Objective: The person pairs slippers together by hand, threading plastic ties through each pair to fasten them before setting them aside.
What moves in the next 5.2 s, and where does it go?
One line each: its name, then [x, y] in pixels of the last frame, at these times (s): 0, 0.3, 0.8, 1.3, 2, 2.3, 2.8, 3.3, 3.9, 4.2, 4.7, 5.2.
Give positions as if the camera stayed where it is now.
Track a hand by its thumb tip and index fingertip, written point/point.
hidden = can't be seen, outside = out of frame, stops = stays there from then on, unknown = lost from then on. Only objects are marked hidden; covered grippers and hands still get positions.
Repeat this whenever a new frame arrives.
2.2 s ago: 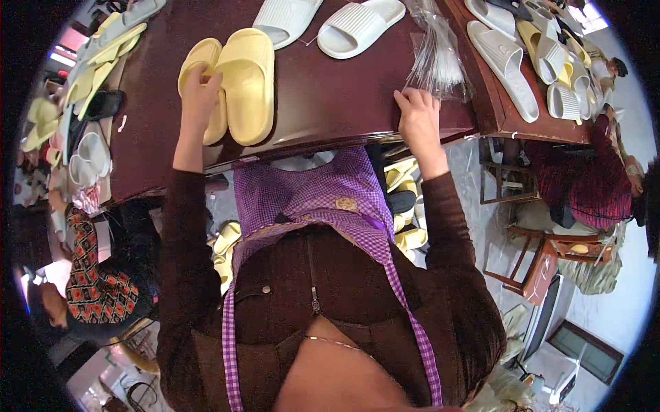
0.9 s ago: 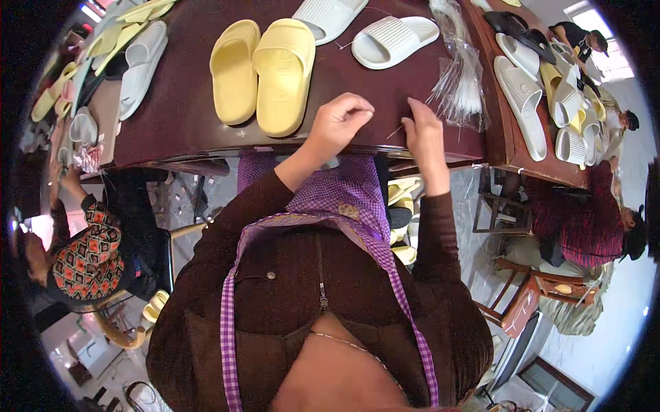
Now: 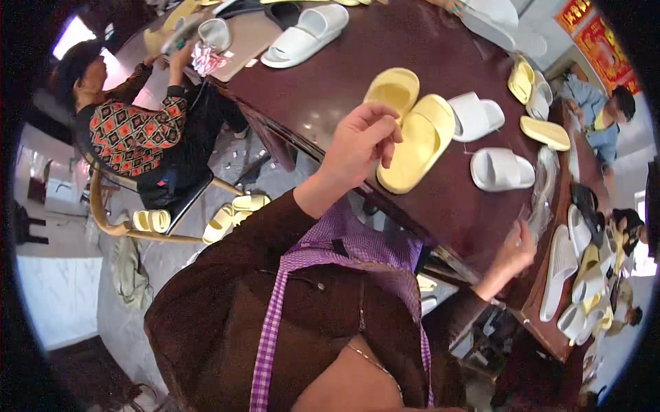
yellow slipper: [390, 95] [390, 95] [390, 95] [390, 95] [390, 95] [390, 95] [390, 95] [390, 95] [383, 110] [383, 110] [385, 112] [373, 134]
yellow slipper: [418, 142] [418, 142] [418, 142] [418, 142] [421, 143] [420, 141] [416, 144] [419, 151] [414, 143] [414, 143] [414, 143] [404, 167]
clear plastic tie: hidden [423, 178] [407, 192] [418, 164] [447, 118] [436, 104] [451, 93] [451, 117] [433, 72] [413, 71] [416, 70] [441, 109]
left hand: [388, 120]/[394, 118] [428, 162]/[434, 159] [393, 207]/[395, 202] [400, 179]/[398, 174] [411, 149]/[411, 146] [409, 154]/[410, 151] [420, 145]/[417, 144] [420, 149]/[415, 148] [399, 114]/[401, 112] [403, 113]/[405, 110] [406, 114]/[409, 109] [387, 134]/[391, 126]
right hand: [513, 226]/[519, 219] [418, 196]/[419, 192] [420, 176]/[419, 183] [425, 160]/[433, 167] [453, 109]/[460, 116] [438, 101]/[451, 107] [444, 96]/[454, 101] [462, 106]/[460, 111] [433, 78]/[431, 80] [414, 77]/[413, 79] [418, 77]/[416, 79] [446, 108]/[441, 108]

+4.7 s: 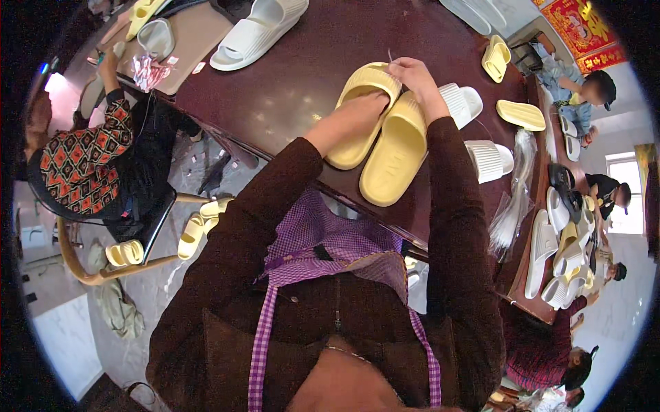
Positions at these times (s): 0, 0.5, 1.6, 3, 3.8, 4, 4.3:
yellow slipper: [361, 113] [351, 143] [356, 144] [351, 147] [352, 149] [351, 150] [360, 152]
yellow slipper: [395, 149] [387, 175] [392, 191] [394, 193] stops
clear plastic tie: [391, 59] [424, 107] [424, 114] stops
left hand: [382, 110]/[385, 103] [366, 139]/[369, 129] [424, 114]/[422, 114] [420, 112]/[417, 111] [420, 114]/[418, 113] stops
right hand: [392, 65]/[388, 67] [428, 103]/[421, 103] [430, 120]/[429, 115] [422, 124]/[419, 119] stops

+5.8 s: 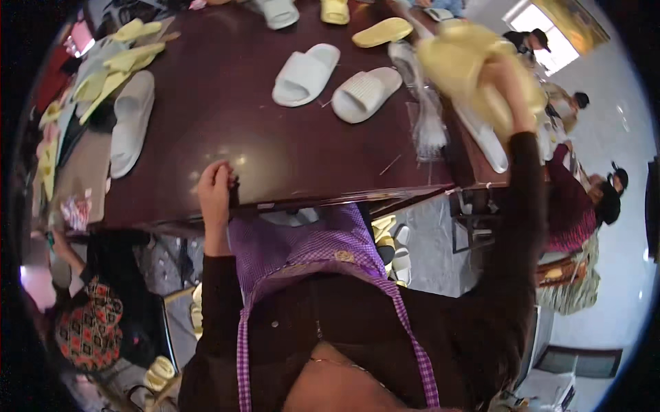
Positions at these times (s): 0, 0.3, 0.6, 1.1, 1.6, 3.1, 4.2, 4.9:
yellow slipper: [459, 67] [496, 91] [499, 77] stops
yellow slipper: [495, 88] [519, 92] [510, 73] stops
white ribbed slipper: [306, 74] [306, 74] [306, 74] [282, 95] [484, 91] hidden hidden hidden
white ribbed slipper: [366, 94] [366, 94] [354, 97] [341, 98] [526, 109] hidden hidden hidden
grey ribbed slipper: [131, 122] [131, 122] [131, 122] [131, 122] [131, 122] [127, 127] [250, 175] [256, 151]
grey ribbed slipper: [485, 139] [485, 139] [485, 139] [485, 139] [485, 139] [494, 117] [320, 147] [314, 150]
left hand: [223, 166]/[228, 161] [220, 171]/[224, 166] [220, 170]/[224, 164] [217, 175]/[221, 171] [216, 175]/[219, 170] [109, 179]/[106, 185] [218, 189]/[208, 173] [235, 85]/[231, 78]
right hand: [495, 73]/[497, 69] [477, 58]/[479, 54] [350, 70]/[358, 59] [305, 91]/[311, 85] [503, 91]/[504, 81] [472, 94]/[474, 80] [354, 134]/[344, 129] [333, 69]/[336, 65]

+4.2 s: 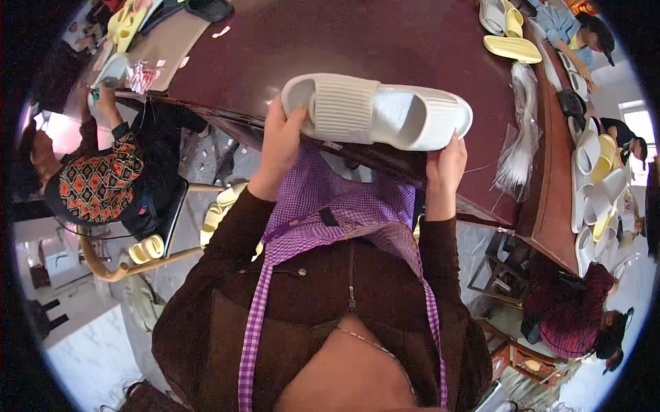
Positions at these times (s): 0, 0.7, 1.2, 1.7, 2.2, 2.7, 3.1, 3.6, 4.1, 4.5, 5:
grey ribbed slipper: [338, 107] [354, 89] [343, 89] [338, 92] stops
grey ribbed slipper: [421, 117] [415, 117] [415, 117] [415, 117] [415, 117] [415, 117] [401, 113] stops
clear plastic tie: [477, 169] [477, 169] [477, 169] [466, 197] [486, 211] [425, 172] [380, 147] [403, 104] [429, 64] [382, 28] [364, 26]
left hand: [300, 104]/[298, 85] [363, 18]/[361, 10] [342, 94]/[345, 81] [385, 143]/[392, 131] [460, 204]/[470, 201] [401, 199]/[408, 196] [356, 172]/[355, 167] [376, 120]/[373, 118] [381, 98]/[377, 100] [377, 94]/[374, 91] [378, 94]/[379, 88]
right hand: [454, 126]/[447, 116] [465, 55]/[468, 54] [473, 184]/[475, 169] [458, 209]/[462, 204] [486, 243]/[487, 239] [488, 190]/[496, 176] [409, 121]/[413, 114] [430, 106]/[431, 100] [427, 64]/[433, 71] [389, 36]/[387, 38] [368, 38]/[367, 40]

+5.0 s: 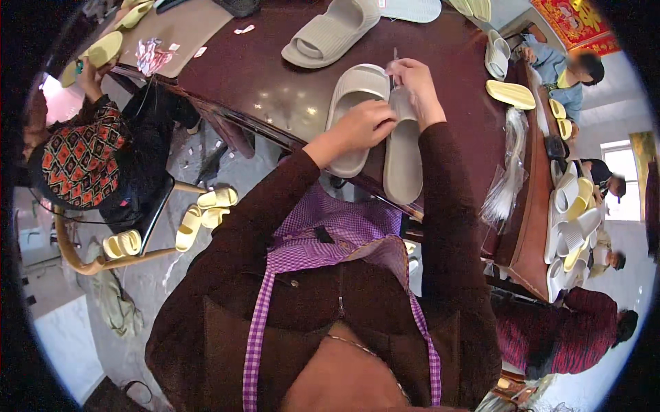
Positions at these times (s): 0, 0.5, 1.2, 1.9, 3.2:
grey ribbed slipper: [356, 115] [359, 127] [358, 134] stops
clear plastic tie: [395, 59] [413, 69] [407, 72] [397, 78] [403, 76]
left hand: [394, 126]/[395, 120] [407, 74]/[405, 72] [400, 72]/[401, 73] [397, 71]/[397, 77] [402, 78]/[401, 76]
right hand: [389, 68]/[387, 69] [411, 73]/[407, 71] [408, 80]/[407, 74] stops

